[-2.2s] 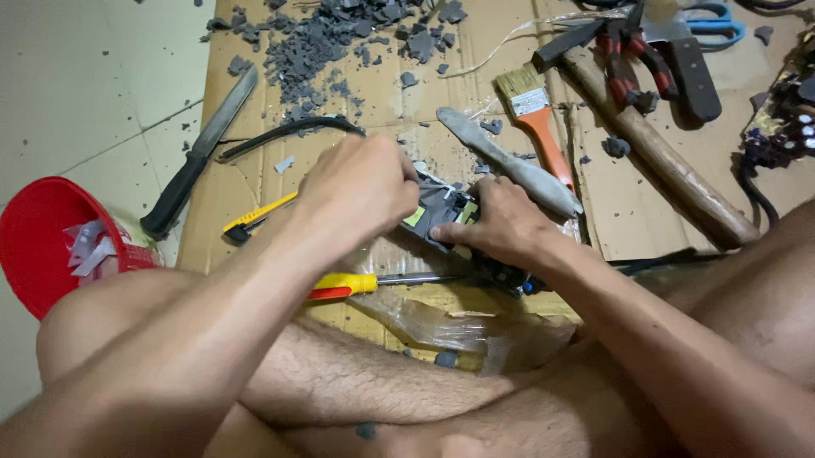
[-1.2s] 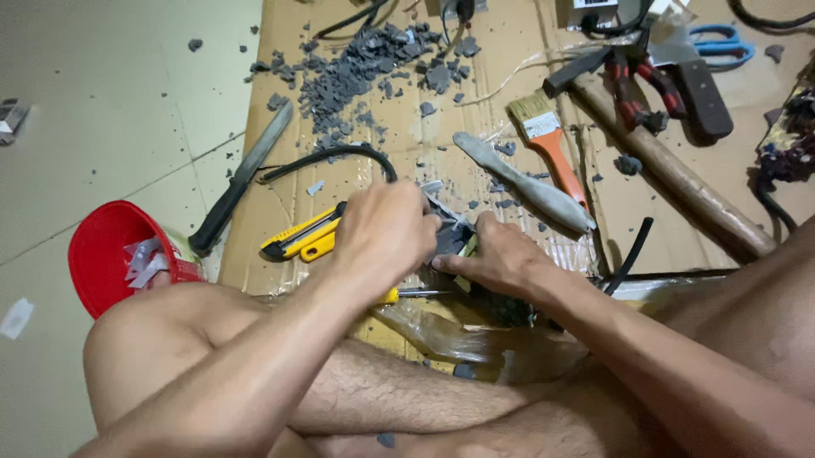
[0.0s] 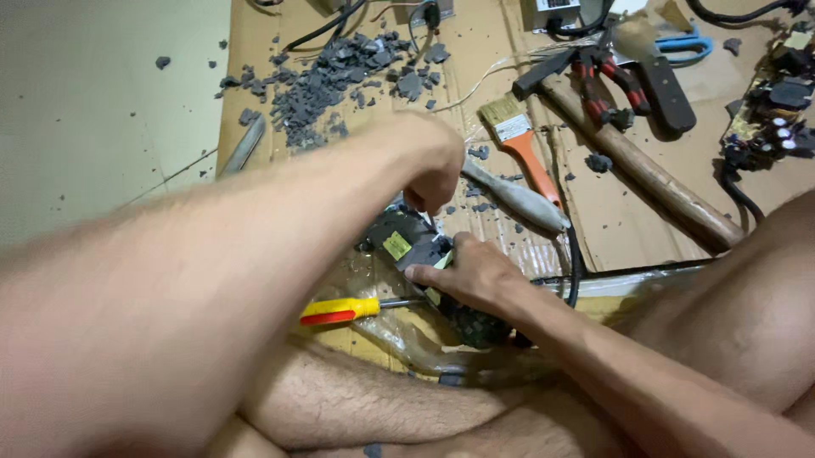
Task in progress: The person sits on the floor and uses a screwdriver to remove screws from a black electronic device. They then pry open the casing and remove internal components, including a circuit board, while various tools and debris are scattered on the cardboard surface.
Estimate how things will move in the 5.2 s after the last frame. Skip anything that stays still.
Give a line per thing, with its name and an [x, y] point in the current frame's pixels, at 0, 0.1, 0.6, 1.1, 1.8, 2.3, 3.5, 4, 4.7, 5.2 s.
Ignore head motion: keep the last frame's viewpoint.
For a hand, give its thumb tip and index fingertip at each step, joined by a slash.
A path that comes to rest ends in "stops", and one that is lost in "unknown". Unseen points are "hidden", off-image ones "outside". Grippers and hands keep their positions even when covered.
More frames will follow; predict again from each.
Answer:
black electronic device with cables: [439, 271] [440, 270] [444, 255] [440, 243] [454, 237] [455, 234] [464, 223] [438, 257] [446, 261] [450, 258]
thin metal prying tool: [430, 219] [433, 224] [402, 266] [400, 249] [420, 236] hidden [428, 217] hidden hidden hidden
left hand: [427, 204]/[410, 199] [417, 210]/[411, 206] [393, 294]/[408, 324] [395, 254]/[391, 293] [410, 254]/[414, 293] [429, 237]/[409, 239] [436, 226]/[431, 239] [349, 252]/[352, 259] [365, 255]/[370, 264] [371, 244]/[378, 250]
right hand: [404, 275]/[450, 261] [398, 280]/[451, 262] [430, 284]/[457, 239] [443, 276]/[454, 236] [441, 255]/[459, 216] [439, 252]/[465, 224] [433, 246]/[493, 219] [450, 296]/[462, 230] [441, 297]/[457, 226] [441, 297]/[459, 229]

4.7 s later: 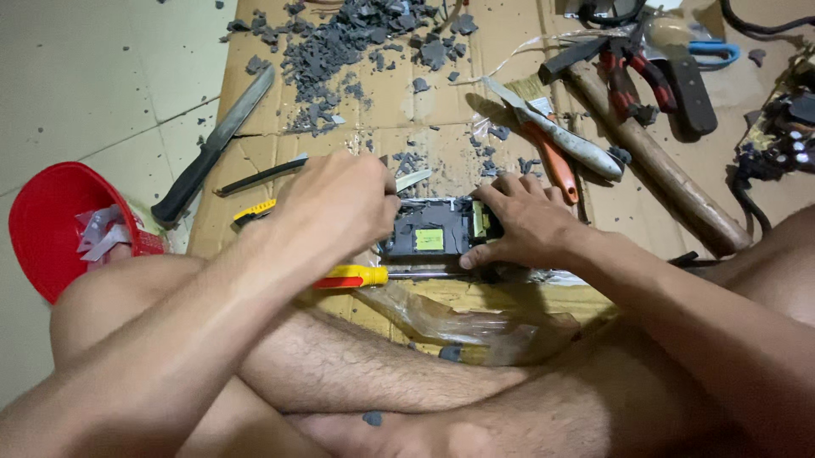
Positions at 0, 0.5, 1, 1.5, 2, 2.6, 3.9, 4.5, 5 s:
left hand: [388, 213]/[390, 224] [395, 203]/[399, 211] [409, 182]/[404, 202] [428, 192]/[428, 203] [433, 250]/[429, 255] [428, 237]/[427, 241] [432, 241]/[436, 253] [436, 207]/[431, 229] [437, 213]/[428, 216]

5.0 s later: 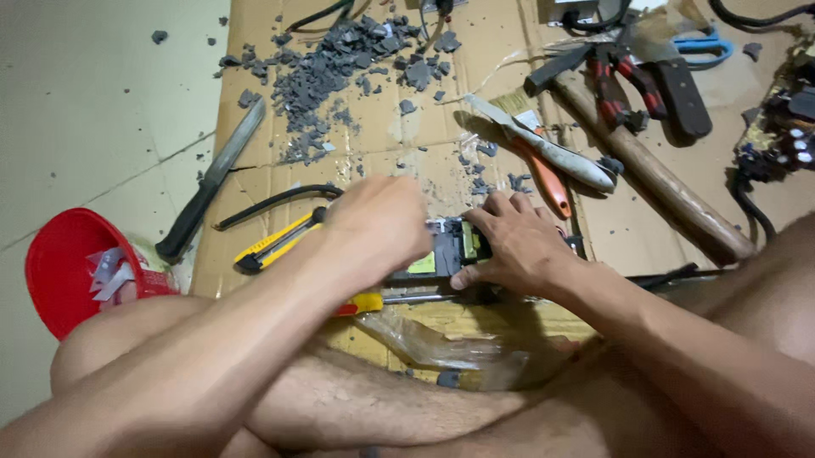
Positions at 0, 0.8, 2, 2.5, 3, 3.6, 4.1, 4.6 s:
thin metal prying tool: hidden [424, 264] [406, 246] [411, 252] [417, 258] [427, 253] [412, 248] [418, 250]
left hand: [418, 244]/[412, 245] [433, 285]/[431, 262] [387, 253]/[389, 271] [423, 227]/[414, 243] [402, 264]/[408, 281] [410, 262]/[399, 267] [400, 253]/[403, 262] [432, 254]/[430, 261]

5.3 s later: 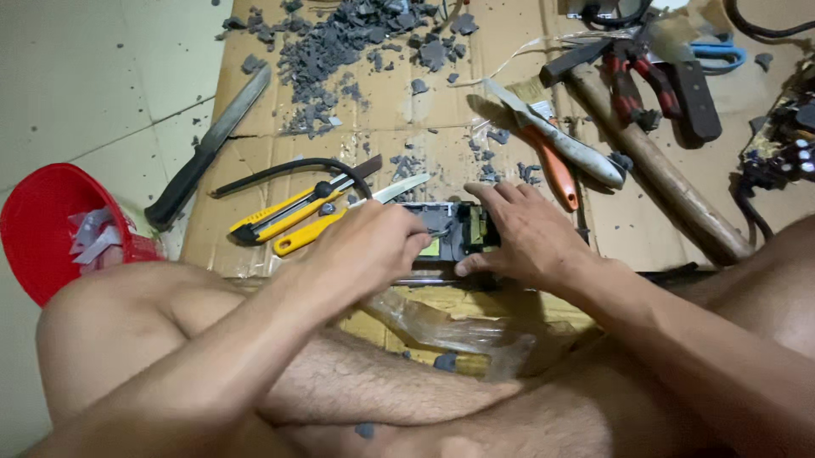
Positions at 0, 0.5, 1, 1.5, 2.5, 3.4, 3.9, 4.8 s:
black electronic device with cables: [463, 234] [449, 239] [440, 239] [451, 241] [459, 244] stops
thin metal prying tool: [430, 235] [420, 244] [402, 233] [402, 241] [425, 235] hidden hidden [432, 236]
left hand: [421, 252]/[422, 268] [407, 256]/[408, 274] [384, 235]/[385, 246] [394, 267]/[394, 274] [400, 243]/[394, 238] [413, 216]/[423, 219] [413, 228]/[422, 225] [413, 240]/[408, 250]
right hand: [453, 276]/[468, 189] [452, 265]/[454, 230] [445, 270]/[453, 235] [472, 281]/[475, 258] [453, 280]/[479, 223] [459, 284]/[479, 233] [461, 285]/[481, 230] [472, 299]/[483, 226]

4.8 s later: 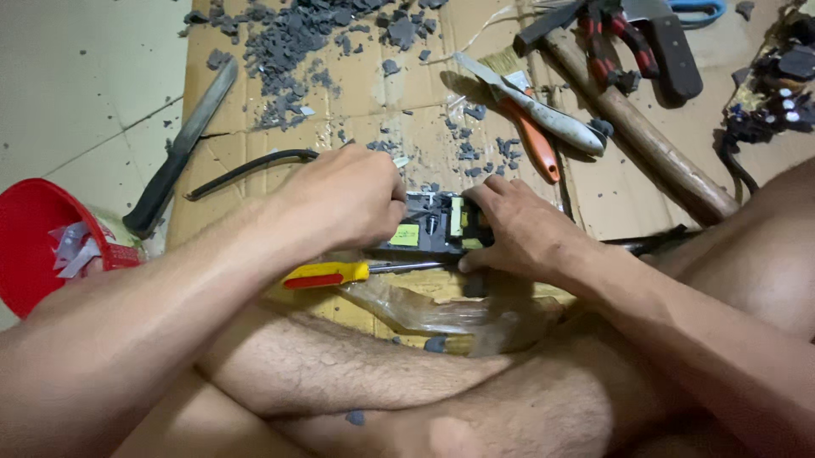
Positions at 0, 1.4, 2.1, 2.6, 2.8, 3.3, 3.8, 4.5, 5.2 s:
black electronic device with cables: [446, 224] [445, 217] [450, 219] [450, 219] [460, 221] [447, 220] [479, 221] [448, 218] [444, 220]
thin metal prying tool: [414, 212] [389, 203] hidden hidden hidden [413, 199] [412, 203] [410, 209] hidden
left hand: [394, 217]/[391, 229] [388, 228]/[387, 225] [420, 214]/[408, 214] [436, 190]/[410, 192] [447, 178]/[436, 181] [391, 210]/[396, 230] [447, 192]/[453, 190] [390, 214]/[402, 216] [410, 228]/[408, 231]
right hand: [462, 273]/[469, 199] [452, 253]/[472, 195] [449, 253]/[472, 198] [449, 252]/[472, 197] [453, 253]/[474, 201] [454, 253]/[472, 197] [453, 251]/[472, 202] [439, 224]/[470, 196] [440, 218]/[448, 188]

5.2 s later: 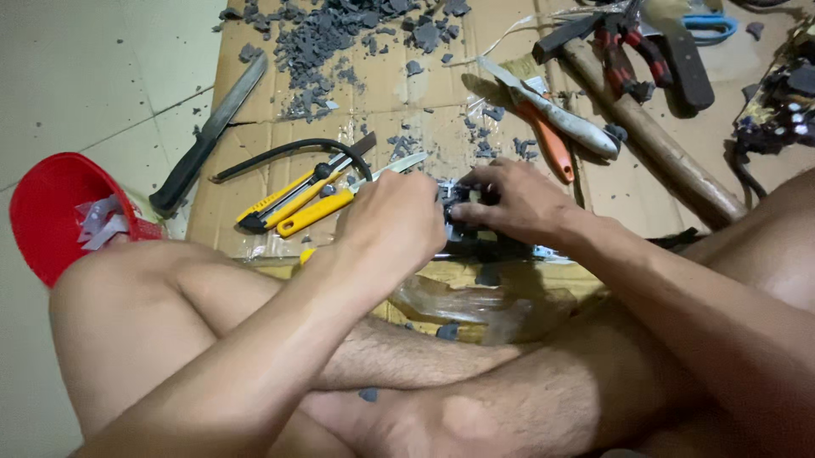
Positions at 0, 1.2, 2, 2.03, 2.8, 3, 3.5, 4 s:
black electronic device with cables: [458, 216] [462, 217] [459, 220] [459, 219] [462, 221] [462, 219] [485, 218] [461, 222]
thin metal prying tool: hidden [430, 210] [446, 213] [447, 212] hidden hidden hidden [439, 212]
left hand: [430, 215]/[425, 221] [410, 207]/[400, 230] [435, 218]/[422, 236] [435, 223]/[424, 239] [445, 262]/[453, 248] [457, 266]/[461, 251] [492, 214]/[485, 230] [421, 210]/[422, 207]
right hand: [455, 212]/[463, 186] [460, 254]/[478, 193] [464, 228]/[478, 191] [464, 228]/[478, 191] [464, 231]/[487, 201] [468, 228]/[486, 199] [478, 227]/[481, 204] [472, 245]/[480, 201]

